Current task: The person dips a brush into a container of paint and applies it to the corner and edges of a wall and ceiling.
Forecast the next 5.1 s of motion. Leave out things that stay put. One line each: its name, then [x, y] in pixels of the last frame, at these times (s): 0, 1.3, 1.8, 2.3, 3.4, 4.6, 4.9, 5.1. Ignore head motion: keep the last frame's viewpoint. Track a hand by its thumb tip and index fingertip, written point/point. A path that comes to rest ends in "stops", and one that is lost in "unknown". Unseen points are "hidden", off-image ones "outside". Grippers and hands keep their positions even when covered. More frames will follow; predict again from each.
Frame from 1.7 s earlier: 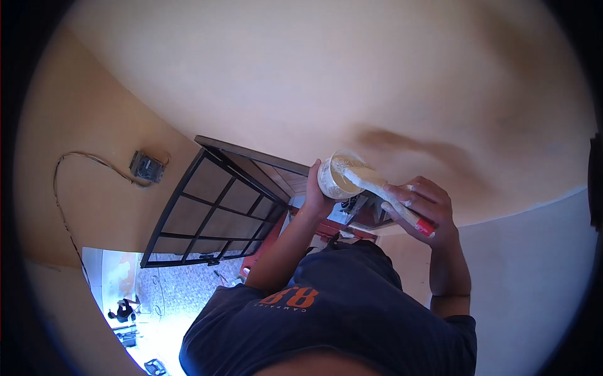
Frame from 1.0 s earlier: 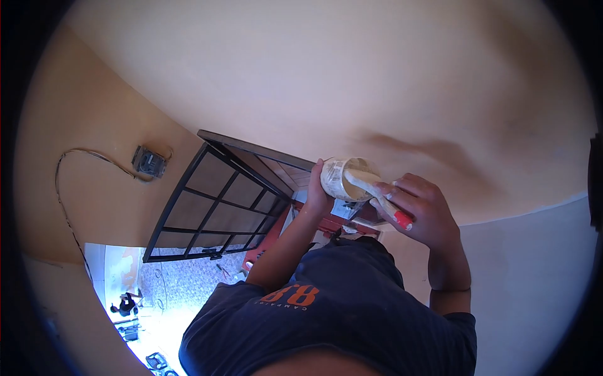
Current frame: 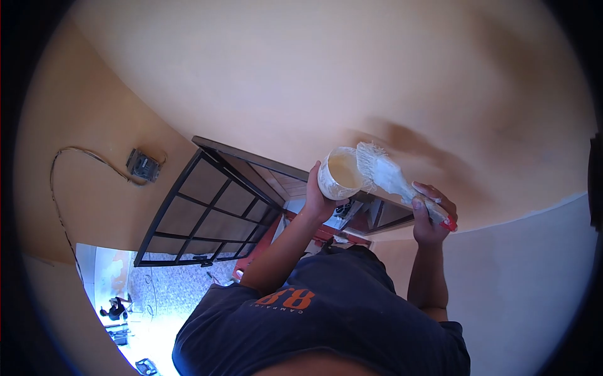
clear plastic paint container: [342, 173] [288, 159] [317, 137] [302, 111] hidden hidden hidden hidden
paintbrush with red-tipped handle: [403, 187] [448, 193] [455, 155] hidden hidden hidden hidden hidden
left hand: [318, 162]/[343, 163] [262, 152]/[295, 158] [300, 142]/[322, 139] [256, 123]/[317, 90] unknown
right hand: [417, 198]/[420, 185] [451, 230]/[443, 225] [449, 171]/[459, 170] unknown

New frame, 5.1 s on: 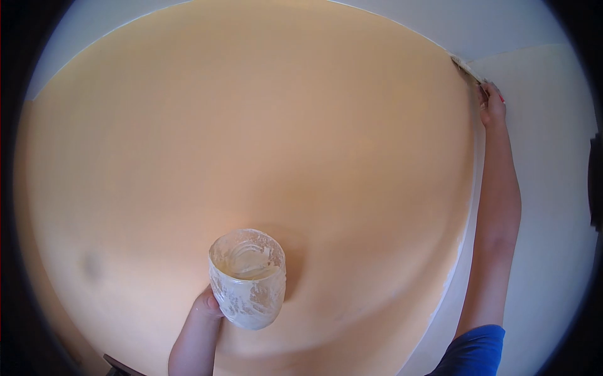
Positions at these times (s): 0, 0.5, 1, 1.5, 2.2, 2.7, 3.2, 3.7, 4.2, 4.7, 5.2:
clear plastic paint container: hidden [267, 284] [252, 273] stops
paintbrush with red-tipped handle: [477, 80] [484, 77] [472, 62] [462, 52] [444, 42] [455, 52] [446, 41] [465, 52] [464, 54] [397, 4] [457, 50]
right hand: [484, 83]/[486, 81] [488, 80]/[489, 76] [477, 59]/[478, 57] [470, 47]/[469, 47] [459, 39]/[456, 42] [463, 45]/[463, 48] [460, 36]/[456, 38] [471, 47]/[471, 49] [470, 48]/[469, 50] [408, 1]/[412, 6] [463, 39]/[462, 43]

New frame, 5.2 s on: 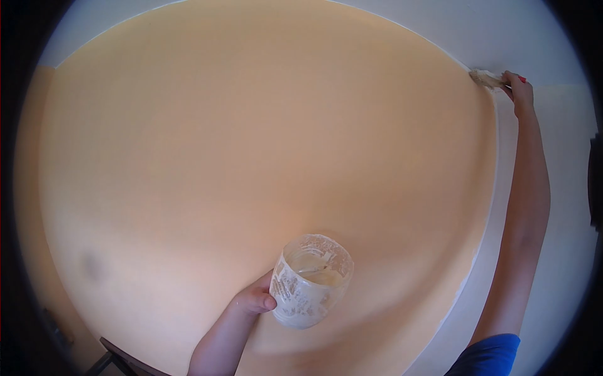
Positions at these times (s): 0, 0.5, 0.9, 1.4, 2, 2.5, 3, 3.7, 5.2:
paintbrush with red-tipped handle: [497, 81] [435, 23] [489, 68] [436, 21] [464, 43] [415, 18] [417, 13] [464, 29] outside
right hand: [504, 71]/[503, 74] [452, 13]/[447, 15] [497, 58]/[495, 60] [449, 14]/[449, 18] [470, 32]/[474, 39] [432, 5]/[428, 11] outside/[427, 8] [463, 12]/[465, 20] outside

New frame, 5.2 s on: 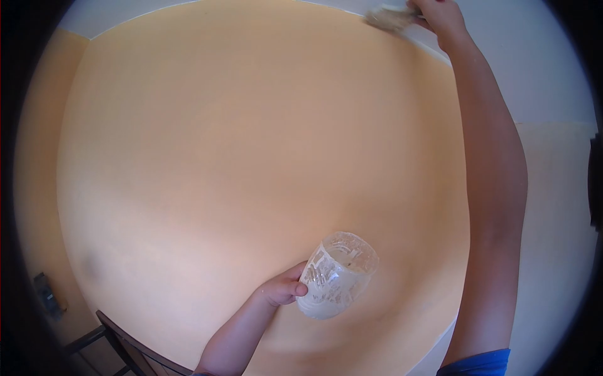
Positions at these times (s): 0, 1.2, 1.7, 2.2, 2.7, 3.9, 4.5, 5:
paintbrush with red-tipped handle: [401, 16] [505, 87] [433, 32] [456, 50] [406, 22] [479, 59] outside [419, 7]
right hand: [414, 2]/[421, 4] [508, 76]/[507, 78] [442, 21]/[453, 27] [459, 36]/[467, 46] [416, 10]/[419, 17] [478, 43]/[482, 51] outside outside/[429, 1]

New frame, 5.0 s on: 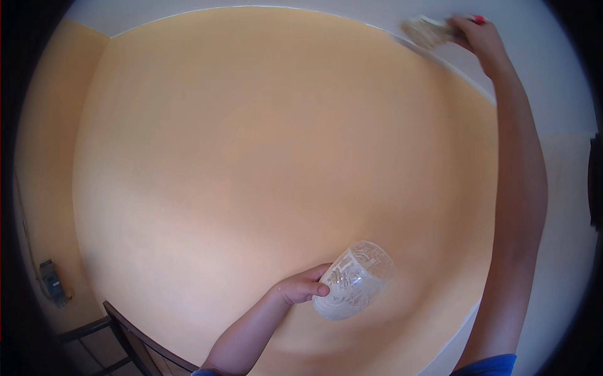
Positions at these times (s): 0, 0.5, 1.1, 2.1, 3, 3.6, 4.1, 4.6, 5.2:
paintbrush with red-tipped handle: [441, 31] [458, 60] [474, 77] [500, 112] [395, 22] [404, 25] [512, 106] [508, 108] [478, 301]
right hand: [451, 20]/[450, 25] [467, 52]/[464, 55] [486, 66]/[482, 70] [509, 110]/[509, 107] [407, 13]/[413, 15] [416, 16]/[418, 16] [517, 98]/[517, 99] [517, 105]/[516, 104] [490, 307]/[499, 299]

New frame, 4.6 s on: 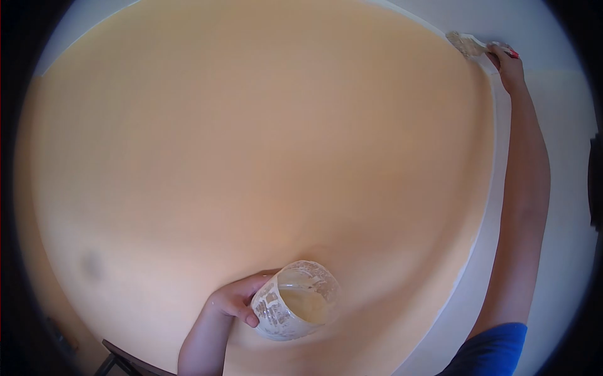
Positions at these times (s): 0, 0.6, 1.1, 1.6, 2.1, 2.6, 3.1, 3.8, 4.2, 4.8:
clear plastic paint container: [295, 301] [295, 297] [262, 294] [263, 290] [246, 282] [263, 305] [283, 291] [303, 300] [290, 306] [282, 308]
paintbrush with red-tipped handle: [481, 48] [467, 283] [396, 300] [336, 305] [292, 304] [350, 292] [424, 287] [400, 290] [339, 289] [305, 291]
left hand: [254, 326]/[303, 283] [258, 326]/[297, 276] [244, 315]/[267, 283] [251, 311]/[266, 280] [243, 295]/[238, 274] [278, 322]/[266, 305] [291, 307]/[282, 282] [304, 315]/[294, 284] [293, 325]/[278, 290] [282, 324]/[273, 293]
right hand: [493, 44]/[491, 43] [482, 290]/[493, 279] [323, 356]/[320, 355] [285, 327]/[290, 329] [291, 300]/[293, 299] [357, 286]/[358, 287] [436, 277]/[437, 278] [413, 283]/[414, 284] [361, 286]/[362, 279] [312, 297]/[305, 290]

